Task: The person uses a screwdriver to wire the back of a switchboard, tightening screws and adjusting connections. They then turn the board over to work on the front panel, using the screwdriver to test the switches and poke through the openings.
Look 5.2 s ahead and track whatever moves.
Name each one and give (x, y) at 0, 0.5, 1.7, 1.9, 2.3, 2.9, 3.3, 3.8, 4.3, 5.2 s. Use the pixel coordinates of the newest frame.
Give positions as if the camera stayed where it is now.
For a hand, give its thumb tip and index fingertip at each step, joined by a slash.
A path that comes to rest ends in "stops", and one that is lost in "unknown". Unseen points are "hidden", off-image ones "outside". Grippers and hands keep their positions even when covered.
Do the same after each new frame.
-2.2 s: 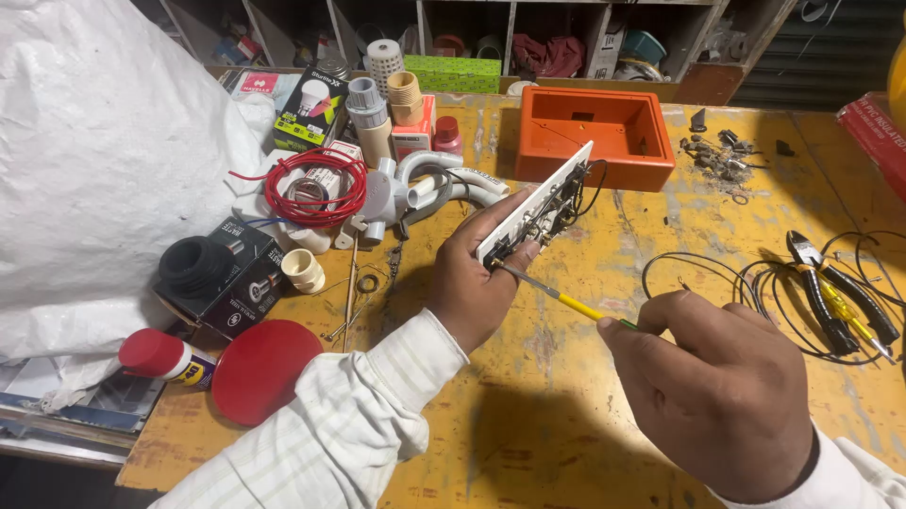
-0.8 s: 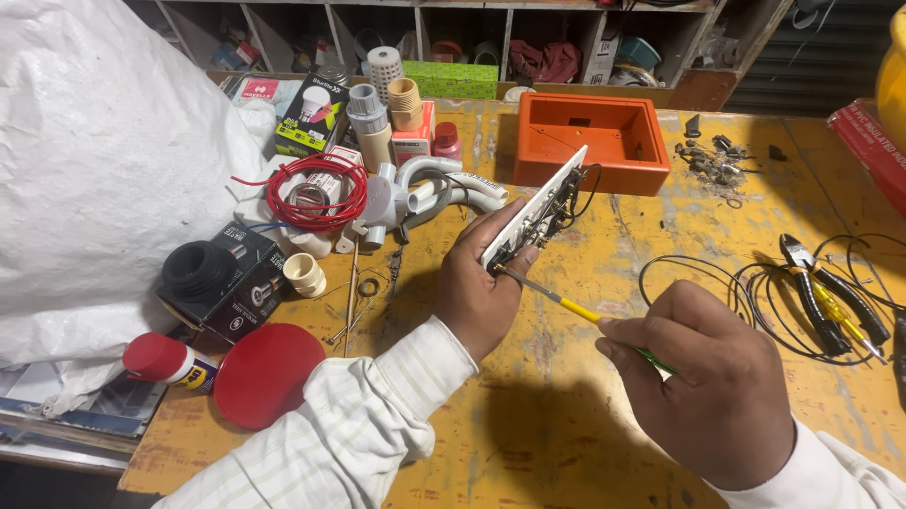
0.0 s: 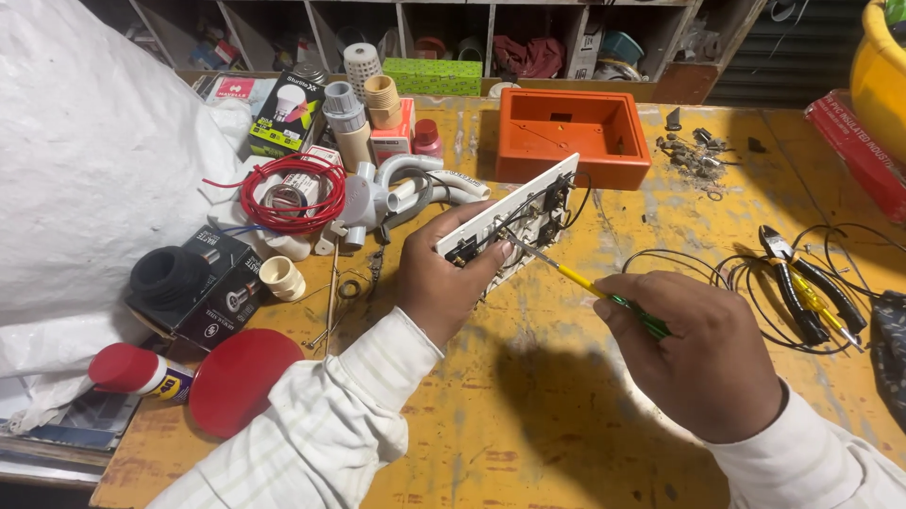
white switchboard panel: (512, 222) (512, 222) (509, 221) (512, 219) (513, 221) (516, 221) (514, 218) (509, 218) (526, 243) (533, 289)
green and yellow screwdriver: (592, 288) (584, 283) (586, 290) (587, 288) (587, 289) (589, 292) (588, 294) (585, 294) (671, 214) (661, 234)
left hand: (507, 247)/(496, 208) (506, 247)/(499, 210) (501, 247)/(492, 210) (503, 248)/(492, 210) (504, 249)/(495, 211) (506, 253)/(495, 215) (504, 253)/(496, 214) (499, 249)/(491, 215) (491, 232)/(500, 197) (523, 273)/(527, 242)
right hand: (605, 311)/(606, 291) (597, 310)/(597, 291) (596, 311)/(601, 296) (597, 309)/(601, 295) (596, 311)/(600, 295) (603, 313)/(601, 302) (598, 314)/(599, 301) (598, 311)/(591, 306) (642, 249)/(648, 246) (614, 259)/(638, 234)

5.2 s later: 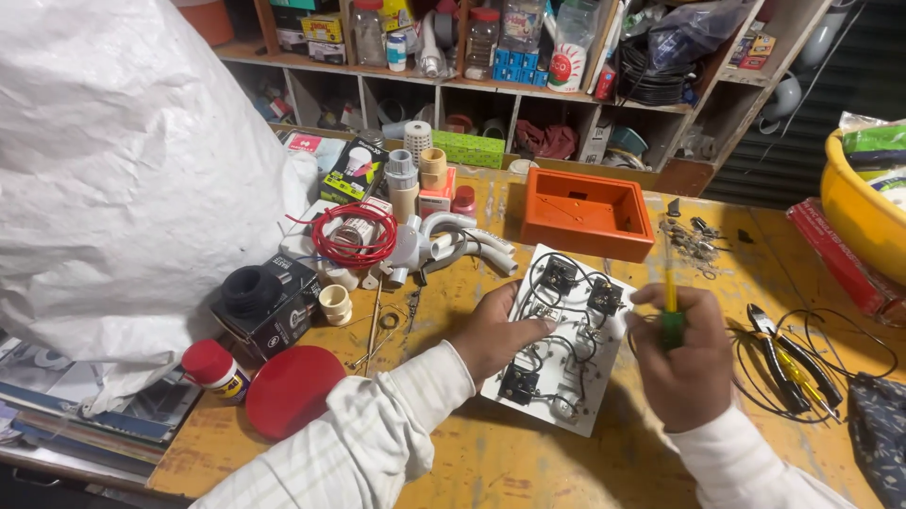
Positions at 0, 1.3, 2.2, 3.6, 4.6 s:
white switchboard panel: (558, 339) (580, 385) (562, 371) (525, 282) (535, 266)
green and yellow screwdriver: (670, 301) (724, 272) (758, 277) (598, 329) (605, 338)
left hand: (551, 324)/(555, 299) (572, 367)/(586, 344) (560, 350)/(567, 332) (528, 285)/(515, 270) (530, 288)/(514, 272)
right hand: (630, 319)/(651, 300) (684, 297)/(707, 281) (723, 291)/(737, 285) (613, 354)/(608, 330) (619, 368)/(617, 345)

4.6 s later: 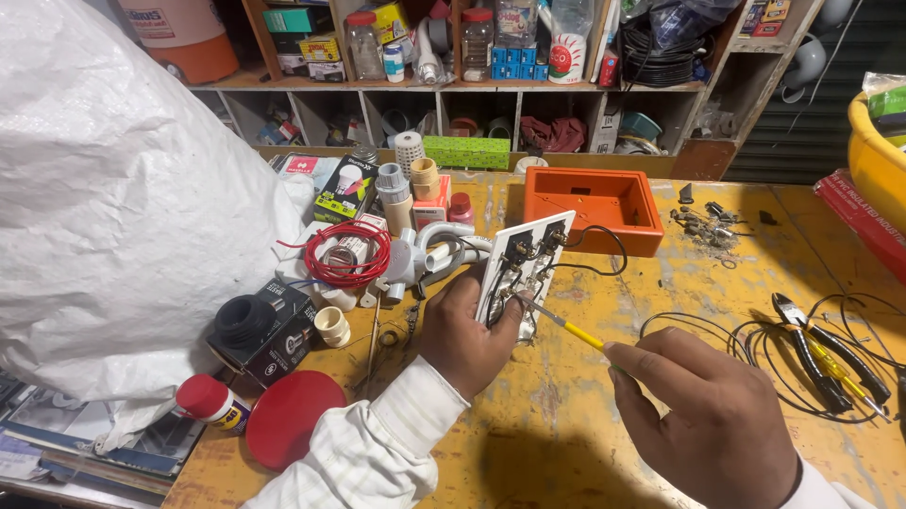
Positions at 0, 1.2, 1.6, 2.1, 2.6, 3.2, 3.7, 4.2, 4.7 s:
white switchboard panel: (525, 271) (524, 267) (526, 273) (521, 268) (525, 269) (527, 271) (506, 283) (515, 278) (524, 277)
green and yellow screwdriver: (602, 346) (601, 349) (604, 349) (595, 350) (596, 351) (597, 357) (600, 348) (593, 359) (600, 366)
left hand: (521, 296)/(504, 280) (519, 297)/(506, 281) (518, 301)/(500, 293) (524, 297)/(502, 284) (525, 297)/(505, 287) (529, 295)/(507, 286) (513, 283)/(491, 244) (525, 285)/(511, 255) (533, 293)/(515, 254)
right hand: (620, 378)/(614, 354) (617, 377)/(612, 354) (614, 378)/(618, 354) (609, 377)/(607, 353) (608, 377)/(608, 354) (612, 382)/(613, 368) (612, 371)/(613, 349) (615, 384)/(608, 363) (626, 396)/(616, 370)

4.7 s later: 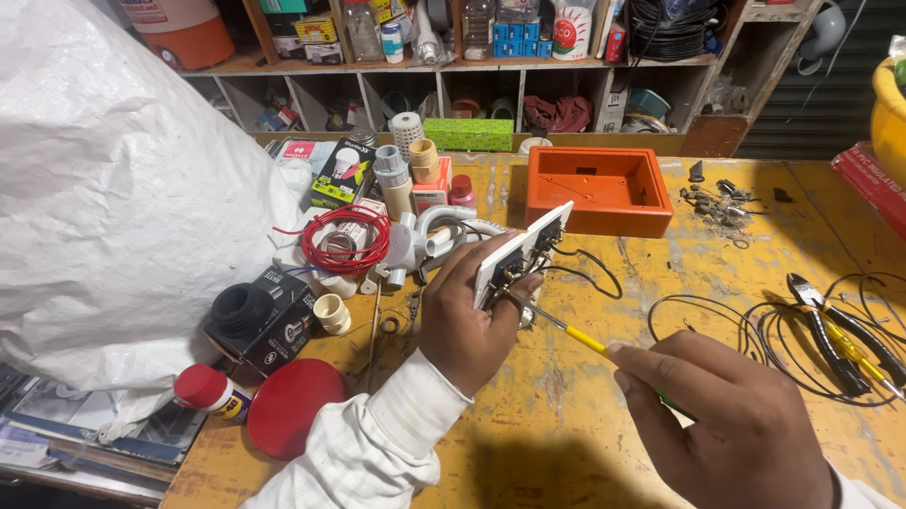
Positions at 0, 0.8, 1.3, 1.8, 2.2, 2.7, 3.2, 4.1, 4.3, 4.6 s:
white switchboard panel: (524, 259) (522, 259) (515, 258) (516, 258) (517, 258) (521, 261) (521, 262) (522, 264) (519, 267) (500, 283)
left hand: (534, 275)/(514, 235) (534, 275)/(514, 241) (536, 282)/(514, 232) (538, 278)/(513, 229) (540, 279)/(512, 233) (541, 280)/(515, 240) (538, 277)/(517, 243) (540, 279)/(514, 243) (535, 279)/(508, 249) (524, 274)/(502, 249)
right hand: (631, 381)/(621, 354) (634, 372)/(633, 352) (624, 367)/(625, 349) (620, 367)/(626, 361) (632, 377)/(621, 367) (630, 381)/(626, 366) (629, 381)/(624, 372) (625, 390)/(624, 379) (621, 382)/(623, 365) (629, 367)/(631, 338)

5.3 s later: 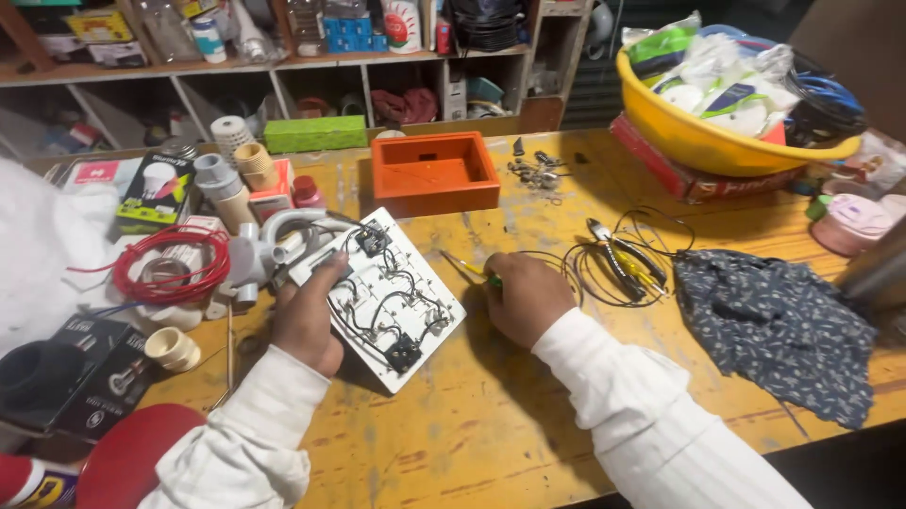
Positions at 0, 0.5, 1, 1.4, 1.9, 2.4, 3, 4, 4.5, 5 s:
white switchboard panel: (378, 298) (401, 285) (427, 282) (442, 288) (458, 291) (465, 293) (465, 295) (423, 291) (414, 285) (415, 314)
green and yellow screwdriver: (478, 277) (482, 292) (482, 292) (482, 292) (482, 292) (482, 292) (482, 292) (482, 292) (482, 292) (512, 257)
left hand: (341, 258)/(342, 240) (352, 261)/(362, 247) (360, 263)/(371, 248) (390, 282)/(387, 254) (402, 295)/(397, 262) (405, 296)/(408, 270) (403, 295)/(408, 270) (384, 275)/(397, 269) (358, 273)/(374, 264) (359, 326)/(354, 269)
right hand: (490, 286)/(492, 277) (561, 222)/(568, 224) (516, 256)/(503, 259) (519, 251)/(513, 256) (528, 237)/(523, 244) (535, 232)/(527, 236) (535, 232)/(527, 235) (593, 229)/(600, 224) (585, 228)/(591, 225) (535, 265)/(535, 254)

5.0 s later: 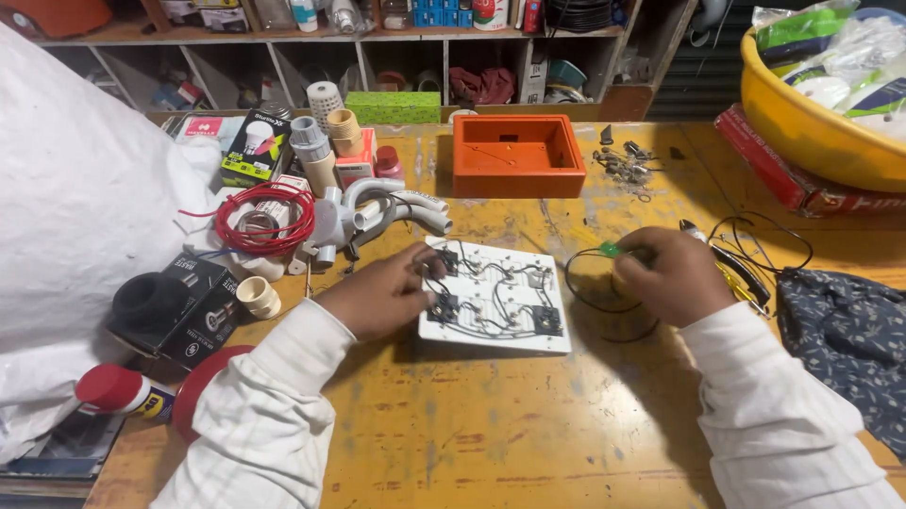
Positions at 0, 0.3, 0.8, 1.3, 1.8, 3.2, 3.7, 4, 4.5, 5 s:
white switchboard panel: (494, 296) (510, 310) (510, 310) (510, 310) (510, 310) (510, 310) (520, 310) (524, 303) (479, 245) (496, 242)
green and yellow screwdriver: (606, 249) (594, 231) (498, 275) (536, 253) (525, 263) (598, 212) (644, 194) (654, 191) (594, 227) (541, 265)
left hand: (434, 301)/(433, 244) (426, 318)/(425, 296) (482, 251)/(496, 252) (465, 266)/(474, 252) (471, 277)/(485, 262) (470, 257)/(459, 247) (467, 396)/(498, 312) (469, 354)/(480, 309) (423, 220)/(429, 223) (449, 251)/(448, 228)
right hand: (620, 262)/(621, 250) (626, 253)/(607, 259) (554, 307)/(530, 310) (587, 276)/(584, 254) (579, 283)/(576, 263) (638, 229)/(646, 223) (676, 212)/(664, 214) (676, 212)/(661, 211) (637, 246)/(633, 233) (578, 289)/(581, 275)

